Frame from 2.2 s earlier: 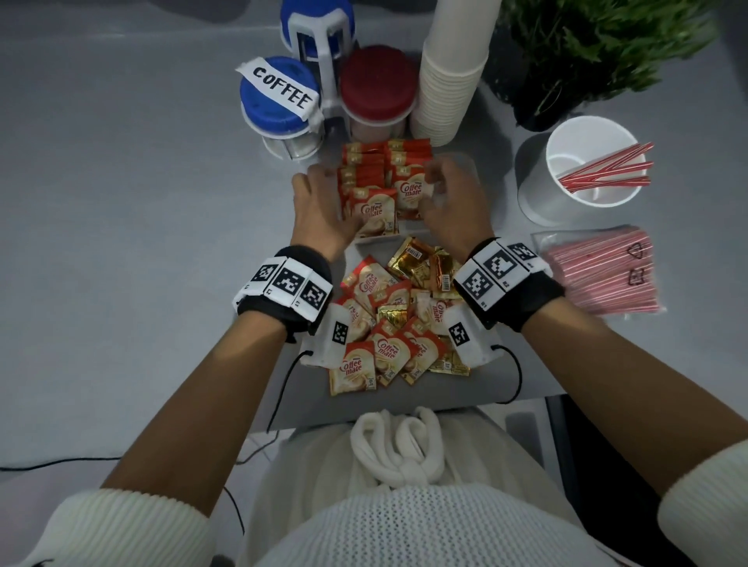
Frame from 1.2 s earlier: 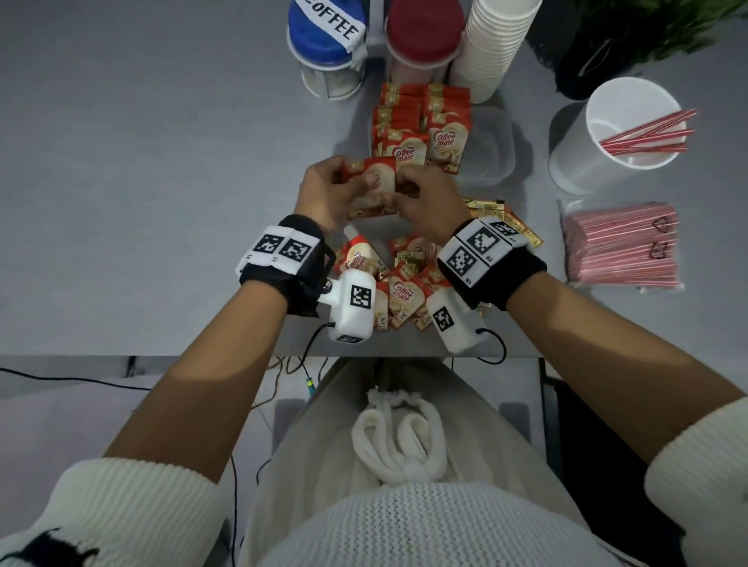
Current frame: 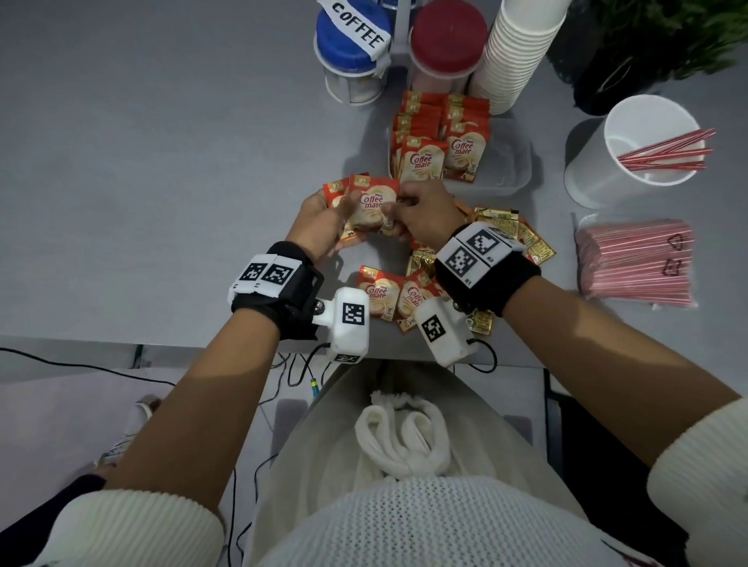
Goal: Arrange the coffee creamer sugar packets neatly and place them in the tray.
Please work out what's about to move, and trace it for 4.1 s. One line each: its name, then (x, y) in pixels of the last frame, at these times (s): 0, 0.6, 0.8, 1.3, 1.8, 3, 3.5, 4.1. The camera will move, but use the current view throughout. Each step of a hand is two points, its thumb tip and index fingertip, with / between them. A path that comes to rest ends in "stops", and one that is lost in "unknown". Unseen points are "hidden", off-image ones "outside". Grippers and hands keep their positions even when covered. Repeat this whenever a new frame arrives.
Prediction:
red Coffee-mate creamer packet: (344, 210) (320, 205) (320, 198) (382, 184) (432, 140) hidden hidden hidden
red Coffee-mate creamer packet: (373, 205) (335, 206) (335, 199) (395, 175) hidden hidden hidden hidden
red Coffee-mate creamer packet: (379, 292) (379, 292) (376, 269) (411, 193) (456, 144) (467, 159) stops
left hand: (363, 194)/(369, 195) (337, 208)/(336, 198) (337, 202)/(335, 192) (392, 165)/(403, 175) (453, 154)/(439, 135) (445, 168)/(392, 99) (445, 171)/(389, 105) (408, 152)/(400, 131)
right hand: (384, 206)/(386, 209) (378, 302)/(384, 258) (381, 272)/(387, 264) (410, 192)/(428, 181) (445, 171)/(449, 162) (469, 178)/(471, 167) (461, 168)/(489, 129) (466, 175)/(453, 140)

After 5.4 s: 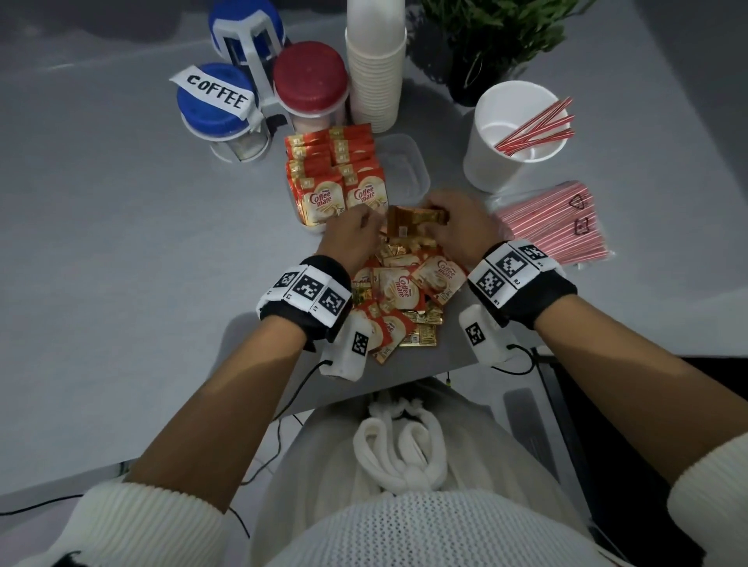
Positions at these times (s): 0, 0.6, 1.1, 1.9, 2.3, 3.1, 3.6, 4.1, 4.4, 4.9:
red Coffee-mate creamer packet: (415, 219) (414, 226) (402, 234) (388, 222) hidden hidden hidden hidden hidden hidden
red Coffee-mate creamer packet: (439, 277) (439, 277) (439, 272) (401, 229) (354, 228) (356, 232) hidden hidden hidden hidden
red Coffee-mate creamer packet: (397, 289) (397, 289) (397, 289) (397, 289) (395, 286) (374, 247) (348, 223) (325, 194) (320, 200) (326, 202)
left hand: (381, 206)/(385, 222) (402, 224)/(402, 221) (399, 233)/(397, 217) (401, 232)/(397, 216) (358, 230)/(352, 214) (372, 241)/(362, 218) (351, 231)/(340, 206) (299, 207)/(276, 183) (306, 217)/(284, 188) (306, 206)/(280, 178)
right hand: (421, 226)/(417, 218) (438, 217)/(428, 206) (429, 284)/(453, 243) (411, 224)/(423, 209) (398, 300)/(399, 264) (383, 231)/(392, 217) (365, 217)/(365, 198) (334, 193)/(335, 173) (330, 199)/(327, 184) (338, 198)/(342, 167)

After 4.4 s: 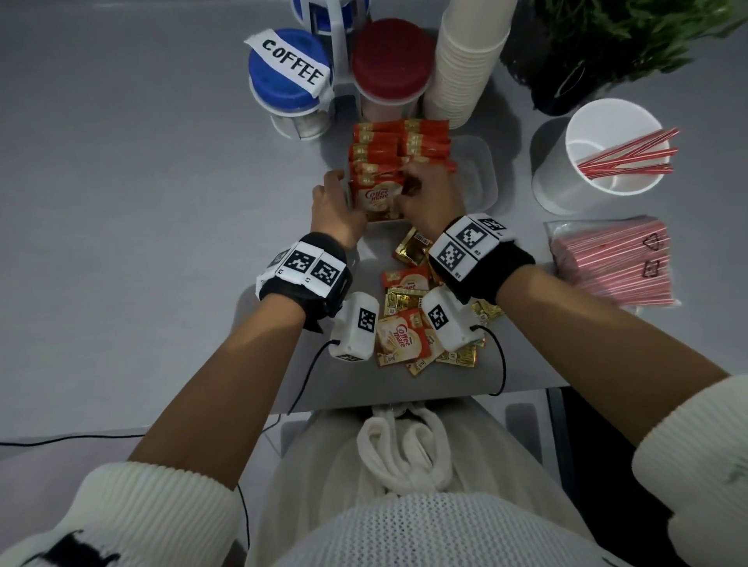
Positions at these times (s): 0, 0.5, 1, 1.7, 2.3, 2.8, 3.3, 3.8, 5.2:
left hand: (360, 210)/(340, 175) (363, 199)/(339, 164) (365, 187)/(353, 139) (383, 192)/(373, 150) (385, 197)/(372, 169) (396, 195)/(344, 136) (375, 184)/(371, 164) (395, 167)/(377, 127) (358, 211)/(358, 191)
right hand: (390, 197)/(388, 178) (398, 196)/(407, 163) (401, 188)/(408, 163) (456, 181)/(456, 178) (441, 186)/(452, 164) (421, 188)/(442, 133) (426, 193)/(437, 122) (417, 176)/(412, 121) (424, 211)/(431, 178)

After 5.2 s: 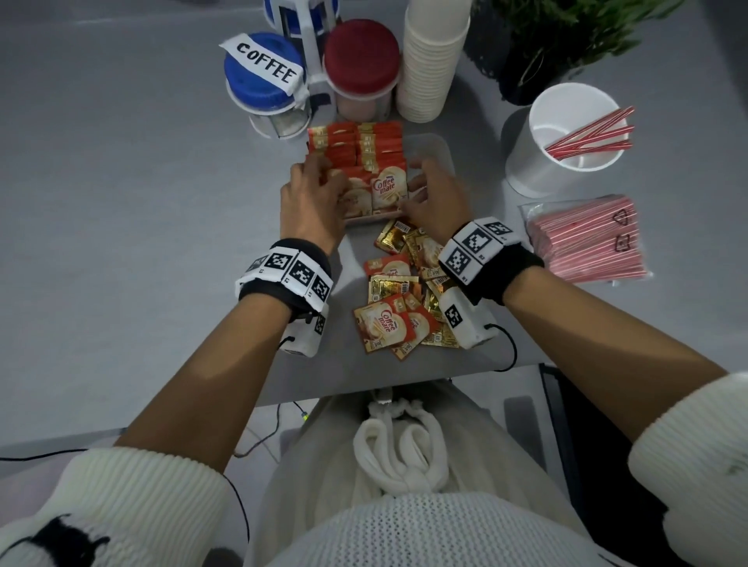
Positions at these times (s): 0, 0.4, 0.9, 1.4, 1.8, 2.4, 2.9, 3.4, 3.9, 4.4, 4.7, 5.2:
red Coffee-mate creamer packet: hidden hidden hidden hidden hidden (405, 225) (409, 235) (388, 231) (373, 222) (376, 206) (358, 203) hidden
red Coffee-mate creamer packet: (429, 251) (429, 251) (429, 251) (429, 251) (429, 251) (429, 251) (429, 251) (438, 247) (416, 226) (392, 207) (370, 218) (358, 220)
left hand: (337, 202)/(337, 184) (339, 202)/(331, 183) (337, 208)/(313, 180) (374, 241)/(369, 242) (378, 243)/(374, 220) (399, 224)/(391, 200) (412, 238)/(412, 221) (396, 223)/(394, 213) (389, 221)/(393, 209) (397, 204)/(403, 205) (377, 212)/(378, 202) (366, 214)/(366, 208)
right hand: (400, 199)/(406, 168) (404, 198)/(412, 182) (421, 198)/(424, 204) (395, 249)/(414, 215) (409, 232)/(406, 232) (430, 233)/(423, 227) (440, 234)/(445, 215) (445, 250)/(459, 232) (430, 216)/(428, 211) (411, 199)/(417, 189) (428, 241)/(425, 226) (433, 228)/(419, 216)

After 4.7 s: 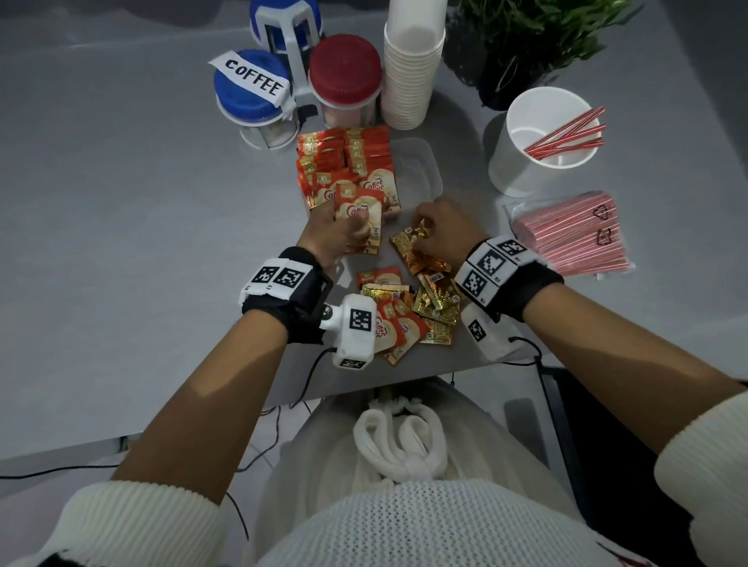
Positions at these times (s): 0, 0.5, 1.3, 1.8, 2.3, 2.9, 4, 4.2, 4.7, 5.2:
red Coffee-mate creamer packet: (360, 222) (348, 225) (375, 214) hidden hidden hidden hidden hidden hidden hidden
red Coffee-mate creamer packet: hidden hidden (407, 234) (391, 209) (394, 178) (417, 144) (404, 172) (400, 169) (408, 188) (408, 188)
left hand: (366, 214)/(366, 206) (355, 217)/(355, 212) (391, 211)/(391, 204) (396, 203)/(395, 200) (394, 169)/(386, 149) (383, 186)/(370, 128) (370, 203)/(365, 121) (371, 204)/(365, 122) (383, 204)/(372, 121) (405, 226)/(407, 227)
right hand: (416, 242)/(414, 228) (420, 228)/(407, 217) (413, 204)/(411, 198) (411, 194)/(419, 193) (402, 188)/(403, 177) (428, 144)/(429, 122) (410, 172)/(388, 126) (408, 168)/(386, 126) (417, 158)/(404, 108) (426, 246)/(425, 228)

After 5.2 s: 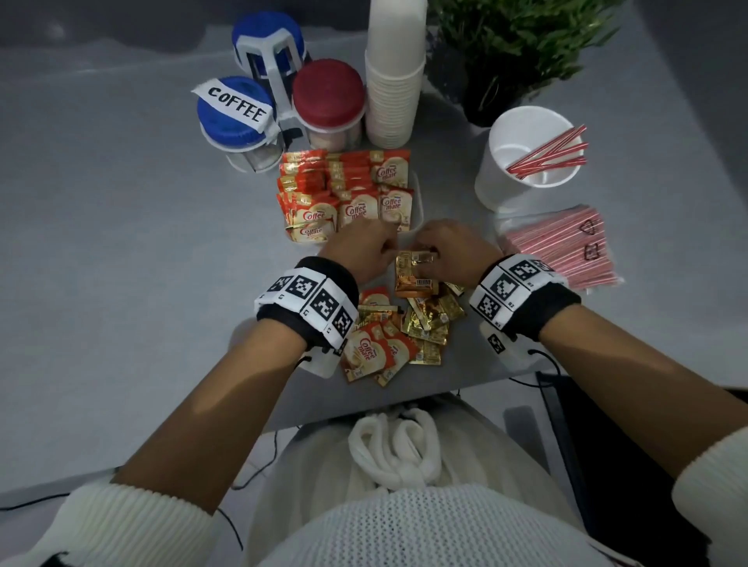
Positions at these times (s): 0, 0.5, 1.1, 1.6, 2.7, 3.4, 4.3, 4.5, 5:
red Coffee-mate creamer packet: (375, 298) hidden hidden hidden (360, 280) (324, 269) (345, 248) (346, 257) (340, 237)
red Coffee-mate creamer packet: (366, 352) (366, 352) (366, 352) (366, 352) (366, 352) (373, 324) (361, 278) (370, 270) (367, 246)
gold foil packet: (415, 272) (406, 270) (413, 267) (414, 266) hidden (440, 256) hidden hidden hidden
left hand: (391, 246)/(394, 247) (384, 275)/(389, 255) (392, 282)/(390, 269) (399, 279)/(393, 278) (357, 292)/(364, 274) (325, 277)/(326, 256) (340, 252)/(358, 243) (356, 237)/(366, 248) (353, 253)/(349, 237)
right hand: (413, 265)/(413, 246) (413, 282)/(399, 251) (414, 280)/(423, 253) (431, 252)/(427, 255) (374, 258)/(380, 226) (376, 302)/(386, 291) (380, 255)/(368, 257) (381, 241)/(371, 233) (386, 244)/(387, 232)

